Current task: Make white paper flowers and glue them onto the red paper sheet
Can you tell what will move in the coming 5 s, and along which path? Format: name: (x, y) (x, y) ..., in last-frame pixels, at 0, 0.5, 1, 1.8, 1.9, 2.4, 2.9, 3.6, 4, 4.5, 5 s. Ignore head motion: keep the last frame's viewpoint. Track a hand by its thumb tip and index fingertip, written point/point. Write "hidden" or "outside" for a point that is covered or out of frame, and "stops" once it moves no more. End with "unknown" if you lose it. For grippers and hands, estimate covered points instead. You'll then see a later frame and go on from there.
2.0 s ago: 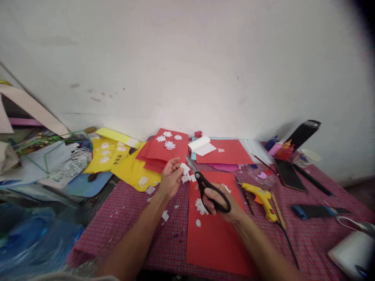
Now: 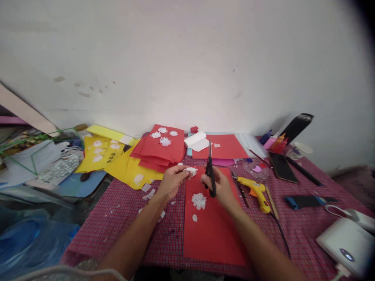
black-handled scissors: (211, 169) (212, 168) (213, 167) (220, 164) (225, 163) (225, 162) (223, 162) (220, 164) (211, 168) (206, 172) (214, 167)
small folded white paper piece: (190, 170) (193, 172) (196, 174) (187, 166) (186, 167) (184, 190) (179, 187) (176, 197) stops
white paper strip: hidden (182, 168) (182, 168) (182, 168) (182, 168) (182, 168) (182, 168) (186, 168) (187, 172) (196, 190) (197, 182)
left hand: (190, 172)/(189, 169) (192, 173)/(193, 175) (196, 179)/(196, 176) (186, 169)/(186, 168) (184, 170)/(185, 171) (179, 187)/(180, 190) (176, 178)/(179, 179) (180, 175)/(186, 174) (185, 169)/(184, 165) (201, 185)/(201, 173) (195, 181)/(195, 170)
right hand: (202, 175)/(204, 169) (203, 175)/(206, 167) (203, 176)/(208, 167) (210, 171)/(215, 165) (213, 169)/(218, 164) (214, 169)/(218, 162) (213, 169)/(216, 163) (210, 172)/(214, 165) (203, 179)/(205, 167) (199, 186)/(201, 171) (205, 179)/(208, 168)

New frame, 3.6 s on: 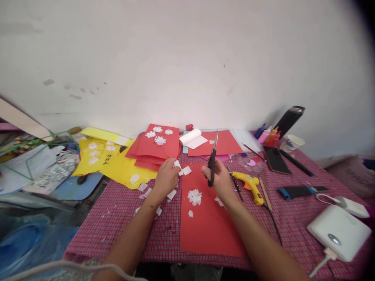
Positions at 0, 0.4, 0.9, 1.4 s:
black-handled scissors: (213, 160) (203, 165) (199, 168) (206, 163)
white paper strip: (178, 165) (177, 169) (185, 186) (186, 178)
left hand: (175, 172)/(182, 171) (179, 166)/(178, 163) (194, 182)/(194, 169) (189, 178)/(189, 167)
right hand: (203, 168)/(207, 162) (196, 176)/(198, 164) (193, 182)/(194, 168) (198, 175)/(201, 164)

